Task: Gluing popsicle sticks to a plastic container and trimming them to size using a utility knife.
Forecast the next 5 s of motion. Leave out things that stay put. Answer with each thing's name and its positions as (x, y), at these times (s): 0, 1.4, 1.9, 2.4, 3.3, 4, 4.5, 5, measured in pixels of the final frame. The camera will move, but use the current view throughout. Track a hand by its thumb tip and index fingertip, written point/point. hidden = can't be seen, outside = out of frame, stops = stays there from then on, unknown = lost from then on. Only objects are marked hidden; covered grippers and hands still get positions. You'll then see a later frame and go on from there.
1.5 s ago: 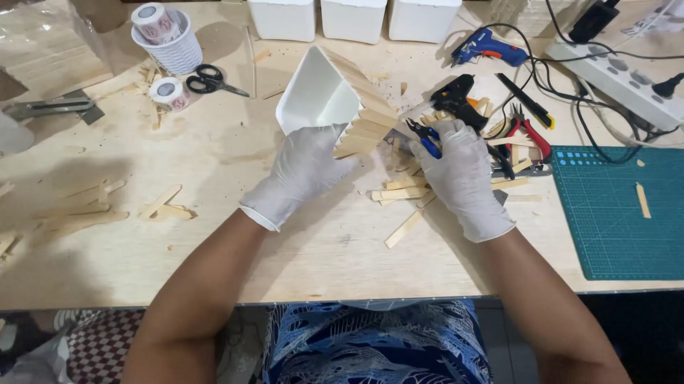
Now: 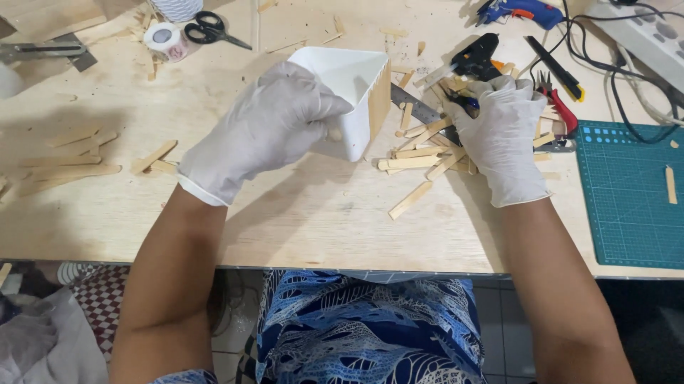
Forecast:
white plastic container clad with popsicle sticks: (344, 98) (328, 90) (328, 90) (328, 90) (328, 90) (338, 66) (363, 56) (372, 71)
blue-handled cutters: (462, 100) (498, 115) stops
pointed popsicle stick: hidden hidden hidden hidden (440, 132) (461, 125) (384, 100) (379, 101)
left hand: (322, 126)/(344, 127) (209, 307)/(203, 294) unknown
right hand: (447, 100)/(475, 88) (404, 169)/(421, 153) (407, 185)/(413, 156) (415, 189)/(420, 161) (445, 139)/(445, 137) (480, 104)/(481, 96) (410, 92)/(414, 90) (400, 94)/(417, 89)

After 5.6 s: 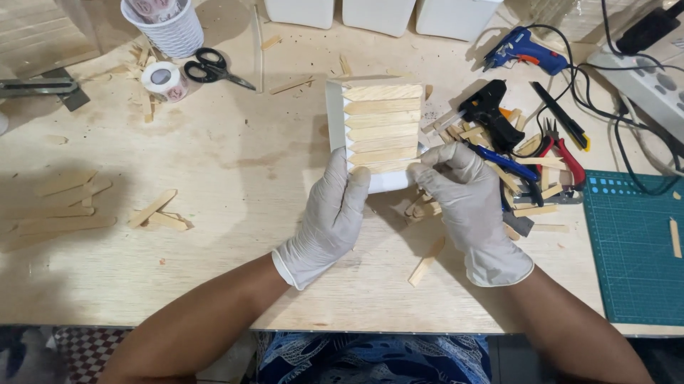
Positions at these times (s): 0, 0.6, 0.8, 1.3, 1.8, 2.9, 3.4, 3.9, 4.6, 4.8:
white plastic container clad with popsicle sticks: (375, 130) (382, 133) (381, 133) (367, 123) (373, 123) (317, 157) (317, 145) (330, 150) stops
pointed popsicle stick: (384, 166) (388, 173) (387, 173) (380, 166) (385, 173) (449, 116) (447, 109) (457, 117) (398, 108) (395, 111)
left hand: (359, 175)/(363, 141) (373, 178)/(372, 141) (368, 180)/(366, 144) (363, 175)/(354, 136) (367, 179)/(365, 151) (360, 202)/(353, 183) (370, 164)/(364, 169) (420, 141)/(408, 107) (371, 119)/(375, 110) (366, 119)/(369, 111)
right hand: (402, 171)/(415, 163) (403, 173)/(420, 172) (399, 174)/(417, 174) (407, 172)/(411, 167) (401, 175)/(410, 174) (467, 126)/(474, 126) (468, 119)/(475, 119) (483, 129)/(491, 127) (482, 123)/(512, 108) (485, 129)/(509, 113)

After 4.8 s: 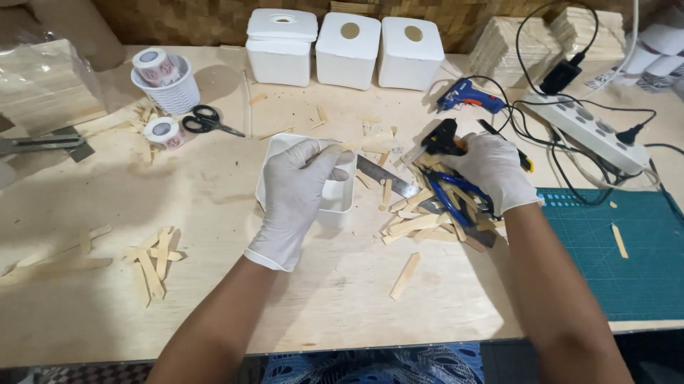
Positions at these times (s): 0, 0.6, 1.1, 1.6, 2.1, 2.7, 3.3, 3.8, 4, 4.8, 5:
black hot glue gun: (445, 139) (490, 100) (463, 127) (459, 135) (436, 159) (431, 162) (444, 150) (425, 165) stops
pointed popsicle stick: (362, 143) (365, 141) (386, 161) (389, 171) (398, 198) (410, 240) (363, 148) (355, 154) stops
left hand: (339, 151)/(342, 145) (341, 151)/(348, 154) (362, 169)/(362, 170) (365, 180)/(364, 180) (373, 184)/(368, 195) (385, 225)/(397, 223) (347, 161)/(343, 165) (351, 164)/(348, 165) (351, 166)/(350, 167) stops
right hand: (445, 159)/(464, 146) (487, 127)/(501, 100) (431, 154)/(439, 136) (414, 161)/(429, 146) (412, 192)/(420, 169) (412, 176)/(420, 169) (418, 162)/(419, 169) (407, 174)/(414, 176) stops

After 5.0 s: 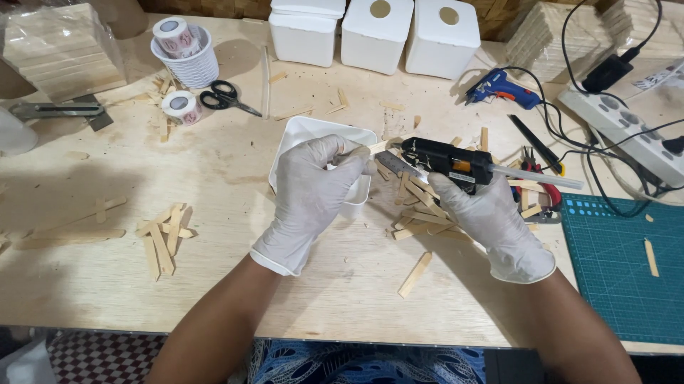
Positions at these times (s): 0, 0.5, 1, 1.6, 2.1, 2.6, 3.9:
black hot glue gun: (450, 162) (449, 162) (452, 162) (446, 161) (480, 120) (471, 137) (472, 139)
pointed popsicle stick: (377, 147) (378, 147) (379, 147) (376, 148) (382, 135) (404, 171) (445, 159)
left hand: (372, 156)/(371, 158) (374, 157)/(370, 158) (374, 156)/(371, 157) (370, 157)/(370, 156) (359, 147)/(360, 149) (374, 164)/(378, 162) (386, 205)/(357, 188)
right hand: (426, 167)/(437, 174) (426, 170)/(439, 176) (427, 170)/(439, 175) (424, 174)/(435, 161) (466, 148)/(485, 126) (464, 146)/(474, 128) (454, 182)/(458, 166)

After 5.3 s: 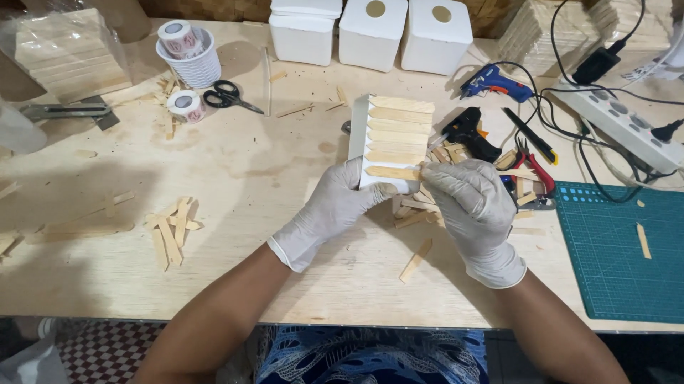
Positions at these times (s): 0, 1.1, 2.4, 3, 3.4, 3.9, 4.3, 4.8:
left hand: (408, 185)/(404, 164) (401, 167)/(401, 174) (396, 163)/(399, 174) (396, 164)/(398, 175) (389, 172)/(394, 178) (392, 175)/(396, 183) (399, 171)/(404, 180) (396, 170)/(401, 174)
right hand: (424, 176)/(426, 173) (420, 177)/(420, 177) (420, 174)/(418, 176) (423, 175)/(431, 155) (419, 179)/(425, 173) (414, 180)/(421, 176) stops

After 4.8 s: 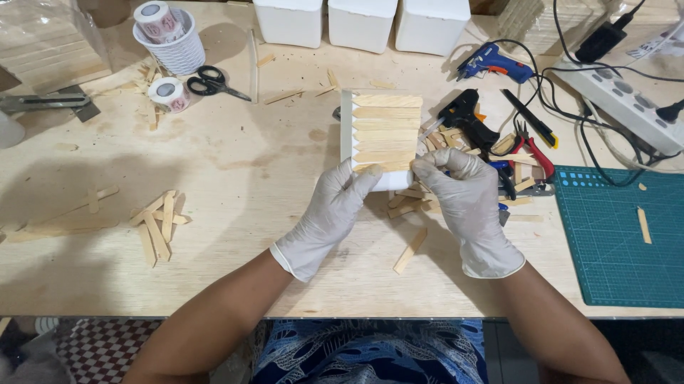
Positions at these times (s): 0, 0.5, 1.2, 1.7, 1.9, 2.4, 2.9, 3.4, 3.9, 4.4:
white plastic container clad with popsicle sticks: (382, 137) (381, 136) (374, 136) (326, 111) (322, 111) (325, 116) (336, 123) stops
blue-handled cutters: (498, 171) (498, 171) (498, 171) (498, 171) (498, 171) (445, 196) (455, 205) (350, 171) (356, 146) (370, 157)
pointed popsicle stick: (385, 166) (383, 168) (379, 175) (346, 139) (340, 139) (342, 144) (352, 156) (344, 154) (348, 159) (348, 159)
left hand: (386, 158)/(392, 163) (387, 172)/(378, 184) (403, 180)/(395, 160) (371, 133)/(350, 141) (362, 133)/(343, 121) (354, 146)/(350, 123) (368, 158)/(359, 135) (369, 150)/(345, 126) (371, 156)/(346, 130) (374, 155)/(347, 129)
right hand: (406, 166)/(412, 162) (401, 169)/(408, 166) (396, 179)/(405, 163) (479, 130)/(481, 121) (460, 195)/(472, 150) (455, 197)/(489, 167) (479, 202)/(492, 175) (385, 179)/(379, 171) (400, 178)/(399, 181) (400, 181)/(402, 178)

